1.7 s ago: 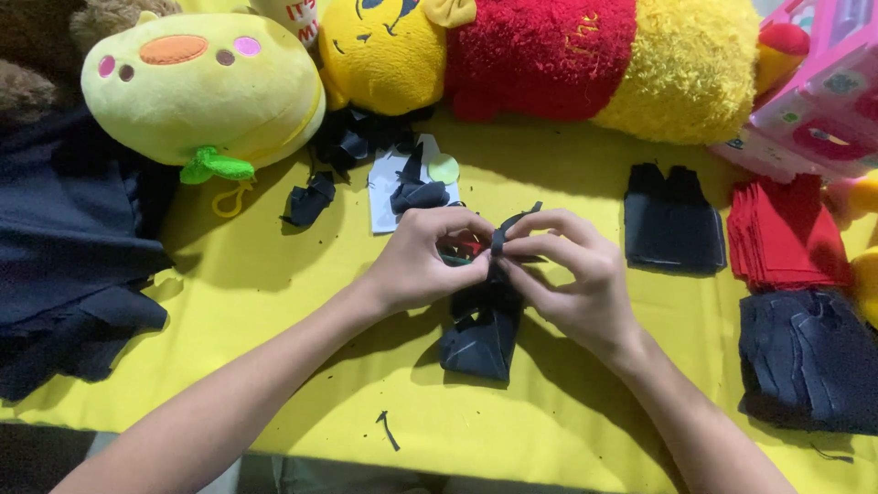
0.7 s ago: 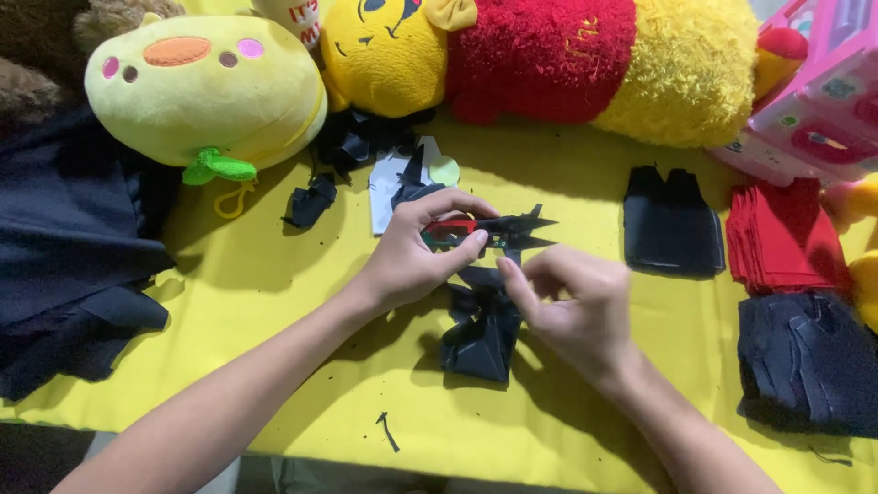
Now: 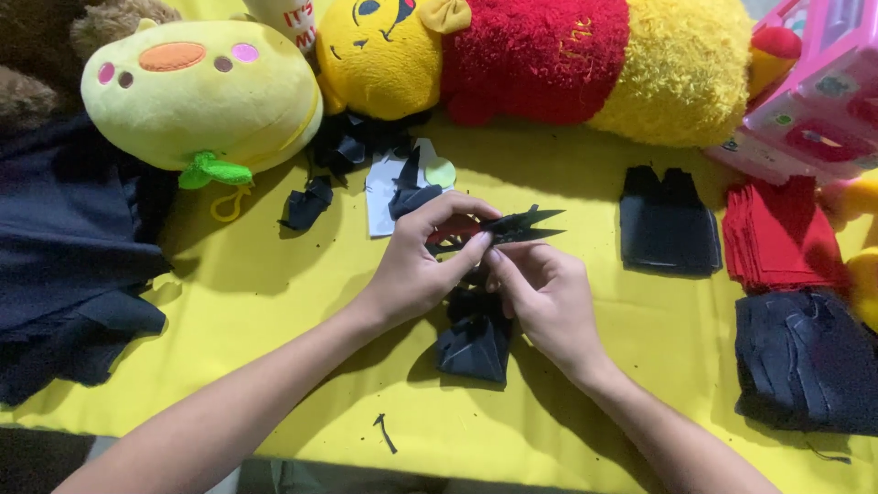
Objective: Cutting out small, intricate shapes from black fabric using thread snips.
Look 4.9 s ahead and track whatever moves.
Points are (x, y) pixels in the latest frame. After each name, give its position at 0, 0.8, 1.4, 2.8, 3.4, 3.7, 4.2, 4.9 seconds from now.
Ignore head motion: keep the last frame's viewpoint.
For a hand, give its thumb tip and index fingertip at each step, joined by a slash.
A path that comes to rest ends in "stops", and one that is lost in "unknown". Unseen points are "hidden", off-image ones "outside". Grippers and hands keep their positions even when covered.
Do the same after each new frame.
red-handled thread snips: (497, 231) (476, 253) (460, 245) (493, 231) (497, 228) (493, 227) (493, 227) (480, 214)
left hand: (488, 238)/(497, 212) (483, 264)/(501, 249) (471, 259)/(496, 243) (494, 248)/(501, 222) (492, 244)/(499, 220) (489, 239)/(499, 217) (487, 234)/(503, 215) (473, 216)/(491, 200)
right hand: (493, 256)/(487, 256) (542, 231)/(533, 230) (525, 230)/(521, 225) (510, 239)/(512, 234) (510, 237)/(512, 232) (515, 235)/(517, 229) (516, 244)/(523, 230) (515, 251)/(505, 239)

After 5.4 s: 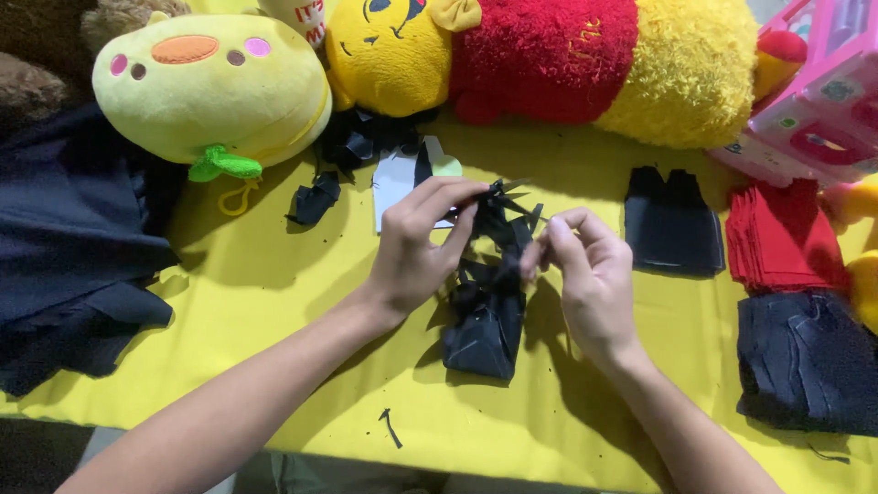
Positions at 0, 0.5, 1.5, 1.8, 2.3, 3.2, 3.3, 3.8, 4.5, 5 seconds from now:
red-handled thread snips: (477, 200) (475, 198) (482, 215) (479, 207) (504, 225) (501, 226) (500, 224) (479, 200) (503, 226) (499, 218)
tattered black fabric piece: (494, 288) (495, 290) (477, 297) (491, 289) (497, 290) (494, 294) (492, 293) (490, 291) (496, 294) (497, 289)
left hand: (473, 204)/(490, 188) (470, 203)/(487, 186) (474, 219)/(486, 194) (471, 218)/(483, 190) (498, 241)/(513, 214) (495, 229)/(517, 207) (492, 228)/(515, 205) (468, 207)/(491, 177) (495, 237)/(517, 207) (487, 233)/(511, 199)
right hand: (553, 224)/(534, 247) (542, 245)/(542, 240) (487, 275)/(483, 265) (519, 236)/(534, 236) (524, 233)/(528, 223) (523, 242)/(531, 224) (517, 240)/(525, 216) (511, 243)/(506, 231) (524, 240)/(532, 245) (528, 250)/(519, 233)

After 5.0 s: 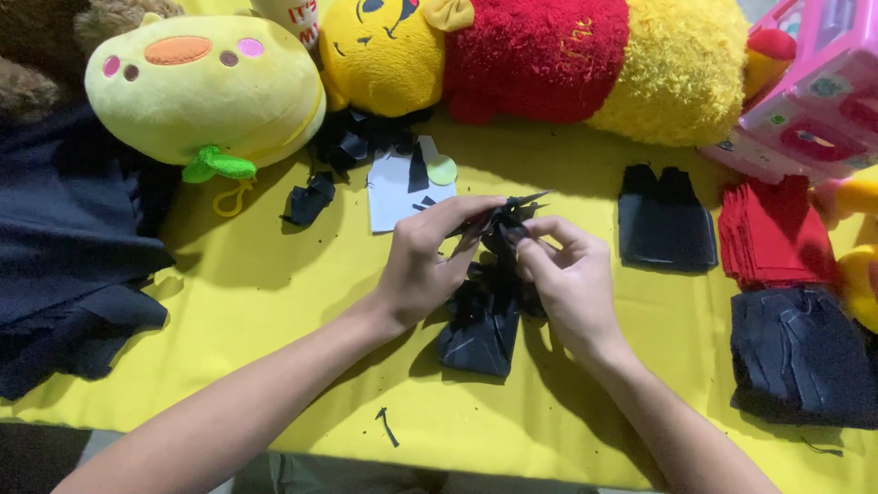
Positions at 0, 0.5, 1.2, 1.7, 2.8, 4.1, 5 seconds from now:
red-handled thread snips: (494, 217) (494, 215) (480, 205) (465, 193) (474, 225) (498, 225) (497, 222)
left hand: (482, 233)/(505, 198) (481, 230)/(503, 196) (470, 219)/(491, 182) (455, 209)/(474, 177) (469, 235)/(487, 203) (491, 239)/(509, 205) (487, 234)/(505, 203)
right hand: (523, 249)/(514, 232) (535, 239)/(532, 241) (503, 250)/(499, 223) (547, 254)/(536, 264) (548, 211)/(540, 205) (514, 237)/(515, 227) (507, 233)/(503, 229)

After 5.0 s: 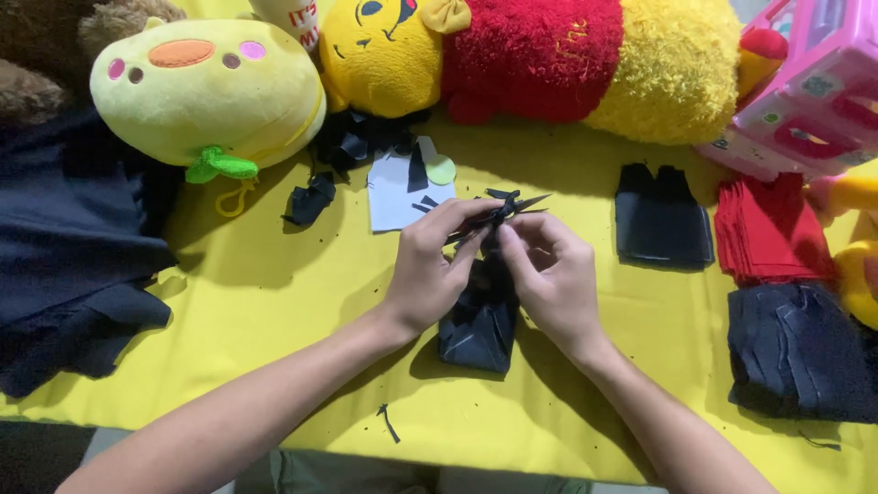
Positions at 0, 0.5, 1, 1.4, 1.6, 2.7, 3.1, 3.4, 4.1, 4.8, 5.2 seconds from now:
red-handled thread snips: (494, 218) (492, 218) (492, 218) (486, 215) (491, 218) (456, 199) (505, 271) (490, 208) (488, 215) stops
left hand: (484, 231)/(501, 200) (483, 231)/(500, 200) (485, 228)/(498, 198) (482, 224)/(494, 194) (485, 227)/(499, 196) (455, 204)/(474, 179) (505, 279)/(535, 250) (483, 223)/(500, 191) (490, 228)/(495, 193) (485, 230)/(494, 196) (487, 230)/(499, 202)
right hand: (504, 230)/(500, 226) (508, 233)/(502, 235) (504, 229)/(504, 219) (495, 245)/(504, 215) (492, 240)/(501, 219) (508, 260)/(503, 255) (590, 183)/(578, 183) (510, 229)/(517, 217) (504, 225)/(510, 219) (500, 228)/(512, 215) (516, 225)/(509, 228)

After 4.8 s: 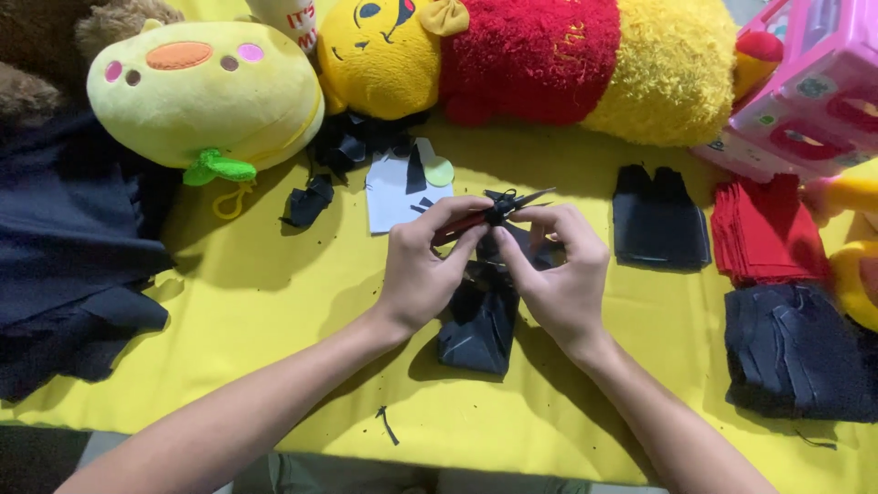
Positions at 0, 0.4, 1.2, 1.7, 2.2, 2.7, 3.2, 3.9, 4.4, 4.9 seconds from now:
red-handled thread snips: (490, 217) (491, 218) (477, 208) (469, 196) (459, 195) (483, 208) (467, 201) (502, 233) (478, 204) (485, 211)
left hand: (485, 231)/(494, 197) (486, 230)/(499, 203) (477, 216)/(486, 190) (470, 206)/(472, 180) (464, 201)/(468, 175) (484, 217)/(488, 188) (471, 210)/(480, 189) (494, 240)/(500, 218) (478, 203)/(487, 177) (486, 218)/(495, 192)
right hand: (499, 229)/(511, 216) (515, 226)/(509, 229) (506, 232)/(506, 225) (506, 245)/(505, 244) (547, 212)/(548, 233) (497, 238)/(501, 227) (539, 244)/(534, 264) (495, 250)/(512, 244) (506, 241)/(518, 239) (495, 241)/(499, 220)

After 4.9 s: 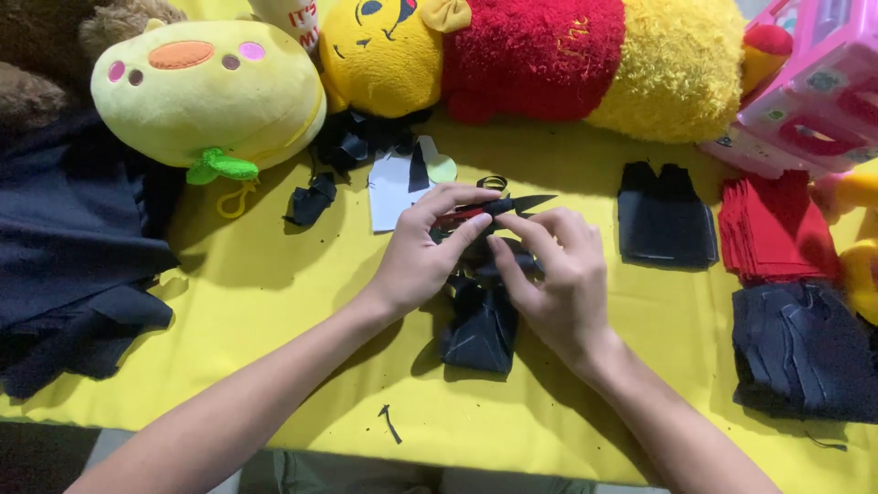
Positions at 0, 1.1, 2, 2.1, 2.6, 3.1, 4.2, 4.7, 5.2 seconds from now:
red-handled thread snips: (488, 210) (505, 223) (505, 217) (508, 217) (501, 210) (484, 200) (488, 209) (493, 219) (487, 207)
tattered black fabric piece: (483, 288) (491, 296) (488, 294) (490, 294) (493, 282) (518, 256) (521, 247) (486, 283) (477, 276)
left hand: (489, 217)/(499, 191) (496, 241)/(513, 208) (490, 233)/(519, 197) (491, 234)/(516, 193) (481, 220)/(524, 207) (466, 204)/(495, 216) (489, 226)/(483, 232) (493, 222)/(518, 207) (468, 215)/(498, 233)
right hand: (499, 240)/(503, 219) (509, 233)/(514, 229) (506, 236)/(511, 235) (509, 239)/(513, 242) (519, 238)/(522, 248) (550, 212)/(546, 249) (564, 219)/(546, 238) (496, 252)/(499, 245) (501, 270)/(485, 235)

